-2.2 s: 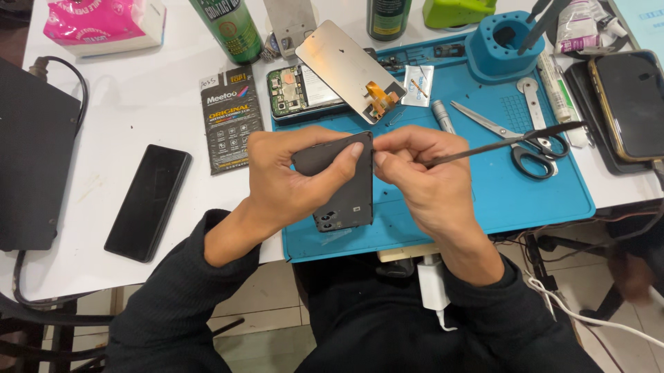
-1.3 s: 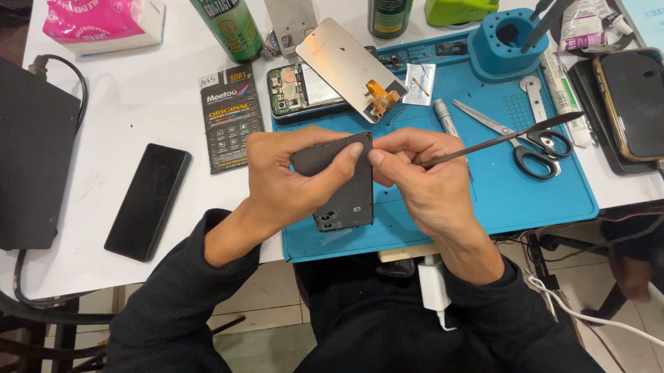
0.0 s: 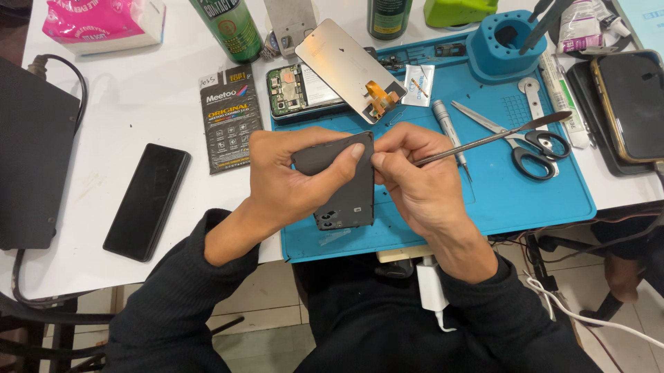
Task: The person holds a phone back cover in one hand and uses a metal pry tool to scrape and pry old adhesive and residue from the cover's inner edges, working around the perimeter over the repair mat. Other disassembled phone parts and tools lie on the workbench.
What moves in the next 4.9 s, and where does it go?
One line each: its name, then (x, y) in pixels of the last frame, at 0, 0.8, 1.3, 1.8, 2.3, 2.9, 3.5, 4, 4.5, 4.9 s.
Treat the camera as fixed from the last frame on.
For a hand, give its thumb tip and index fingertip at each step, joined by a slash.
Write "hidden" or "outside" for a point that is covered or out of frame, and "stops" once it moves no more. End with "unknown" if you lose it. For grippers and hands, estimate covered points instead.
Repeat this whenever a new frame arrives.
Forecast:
dark gray phone back cover: (343, 184) (346, 185) (361, 181) (354, 178) (360, 178) (356, 181) (358, 180) (354, 180) stops
metal pry tool: (475, 144) (467, 152) (481, 152) (482, 151) (495, 148) (484, 153) (479, 153) (482, 149) (475, 149) (472, 148)
left hand: (355, 153)/(356, 140) (356, 150)/(353, 140) (369, 139)/(367, 128) (362, 142)/(366, 148) (370, 146)/(369, 143) (366, 147)/(362, 157) (367, 147)/(354, 166) (368, 150)/(357, 168) (360, 145)/(363, 151) (363, 148)/(361, 156)
right hand: (377, 155)/(377, 157) (375, 157)/(373, 156) (393, 151)/(390, 149) (387, 147)/(382, 145) (399, 143)/(398, 144) (391, 145)/(386, 143) (387, 148)/(385, 149) (391, 145)/(387, 153) (386, 154)/(378, 152) (384, 152)/(385, 158)

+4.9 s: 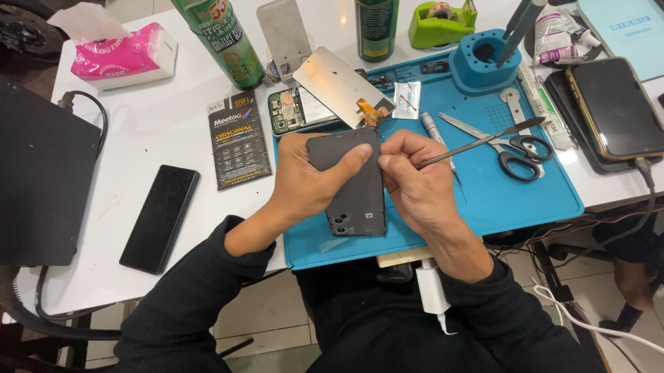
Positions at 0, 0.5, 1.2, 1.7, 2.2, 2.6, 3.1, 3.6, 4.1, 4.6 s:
dark gray phone back cover: (352, 183) (342, 182) (343, 178) stops
metal pry tool: (465, 148) (462, 149) (461, 153) (461, 153) (463, 160) (464, 161) (469, 171) (449, 165) (454, 165) (460, 158)
left hand: (363, 151)/(362, 160) (357, 154)/(355, 163) (358, 154)/(354, 163) (355, 148)/(358, 153) (360, 149)/(351, 163) (361, 151)/(348, 166) (364, 156)/(353, 165) (355, 143)/(352, 147) (362, 153)/(349, 164) (365, 151)/(346, 166)
right hand: (384, 157)/(385, 162) (380, 154)/(374, 161) (375, 159)/(374, 159) (379, 162)/(373, 160) (374, 153)/(372, 153) (379, 158)/(374, 156) (381, 157)/(380, 156) (383, 158)/(382, 154) (377, 164)/(376, 166) (379, 162)/(378, 166)

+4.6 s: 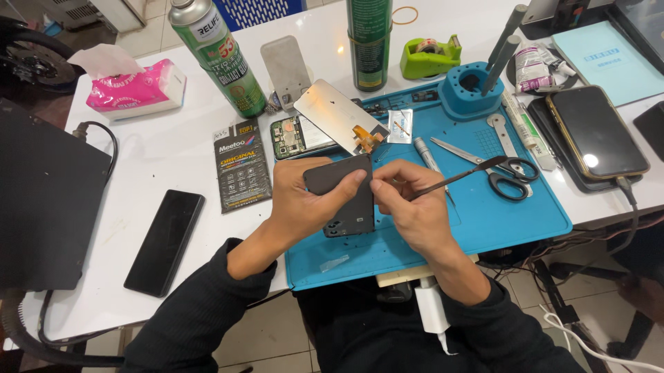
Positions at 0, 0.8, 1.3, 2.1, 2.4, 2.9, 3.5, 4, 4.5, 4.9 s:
dark gray phone back cover: (344, 197) (344, 203) (346, 200) (346, 203) (346, 202) (343, 200) (337, 194) (334, 206) (327, 218) (326, 220)
metal pry tool: (451, 179) (447, 181) (449, 182) (447, 188) (451, 185) (432, 208) (432, 200) (440, 176) (446, 186) (435, 174)
left hand: (361, 174)/(344, 189) (359, 178)/(353, 185) (360, 177)/(348, 190) (363, 180)/(348, 193) (362, 179)/(350, 193) (360, 174)/(342, 193) (344, 160)/(344, 164) (354, 173)/(349, 169) (354, 189)/(349, 190) (354, 190)/(353, 189)
right hand: (375, 184)/(374, 188) (372, 187)/(372, 187) (372, 186)/(373, 188) (373, 187)/(373, 190) (377, 188)/(373, 189) (371, 185)/(372, 182) (378, 182)/(385, 195) (400, 183)/(387, 158) (398, 192)/(392, 187) (391, 189)/(380, 189)

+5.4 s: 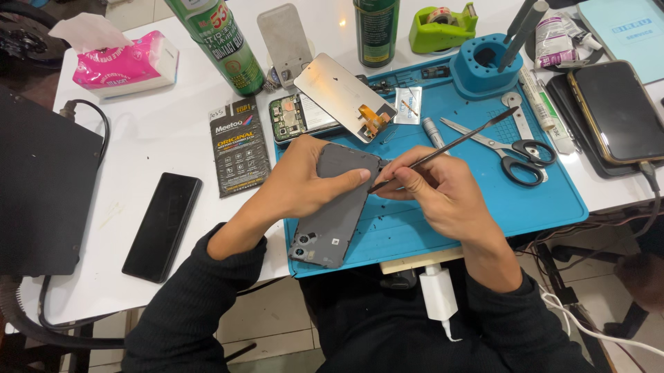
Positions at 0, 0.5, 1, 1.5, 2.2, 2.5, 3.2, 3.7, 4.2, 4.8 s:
dark gray phone back cover: (333, 206) (336, 207) (338, 206) (341, 207) (343, 206) (344, 206) (345, 203) (352, 184) stops
metal pry tool: (444, 149) (441, 150) (451, 146) (450, 146) (460, 142) (459, 140) (450, 145) (422, 154) (447, 154) (451, 157)
left hand: (364, 177)/(360, 174) (366, 176)/(359, 176) (367, 175)/(361, 176) (370, 173)/(364, 173) (372, 174)/(365, 174) (374, 173)/(366, 173) (374, 168)/(370, 168) (363, 153)/(363, 153) (373, 167)/(373, 155) (369, 164)/(369, 153)
right hand: (398, 168)/(387, 173) (393, 173)/(386, 177) (405, 166)/(398, 175) (402, 167)/(397, 176) (412, 161)/(404, 170) (411, 160)/(405, 170) (406, 166)/(400, 175) (389, 175)/(381, 170) (387, 177)/(383, 176) (383, 174)/(382, 176)

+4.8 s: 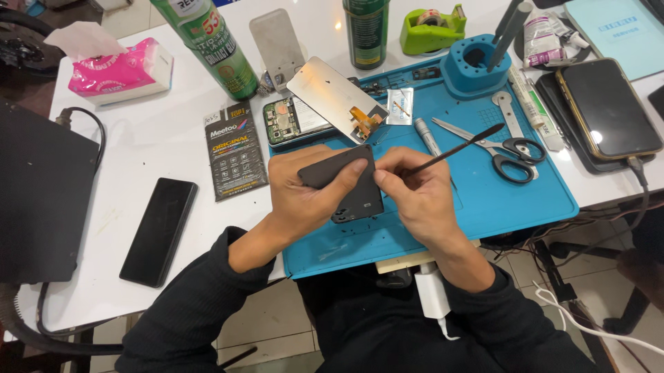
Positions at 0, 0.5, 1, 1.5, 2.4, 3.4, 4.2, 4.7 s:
metal pry tool: (442, 156) (451, 150) (452, 146) (442, 147) (440, 155) (443, 153) (446, 148) (448, 150)
left hand: (360, 165)/(360, 154) (366, 165)/(366, 155) (365, 161)/(364, 154) (361, 161)/(356, 163) (368, 170)/(364, 156) (373, 169)/(367, 160) (366, 168)/(364, 159) (367, 165)/(363, 157)

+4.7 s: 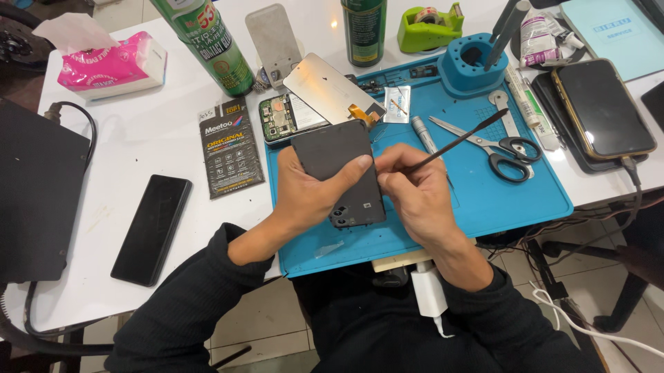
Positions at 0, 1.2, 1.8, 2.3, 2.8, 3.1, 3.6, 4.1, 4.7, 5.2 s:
metal pry tool: (445, 148) (443, 151) (450, 153) (449, 154) (448, 154) (450, 155) (447, 154) (435, 160) (447, 160) (450, 161)
left hand: (363, 162)/(360, 154) (364, 163)/(364, 152) (369, 170)/(369, 162) (371, 171)/(369, 164) (370, 170)/(370, 162) (367, 168)/(367, 161) (367, 168)/(366, 161) (359, 161)/(360, 153) (363, 165)/(362, 161) (364, 164)/(361, 162)
right hand: (383, 176)/(378, 173) (381, 172)/(382, 179) (383, 176)/(387, 184) (385, 174)/(386, 183) (382, 175)/(384, 184) (386, 179)/(385, 182) (383, 181)/(386, 184) (374, 172)/(375, 177) stops

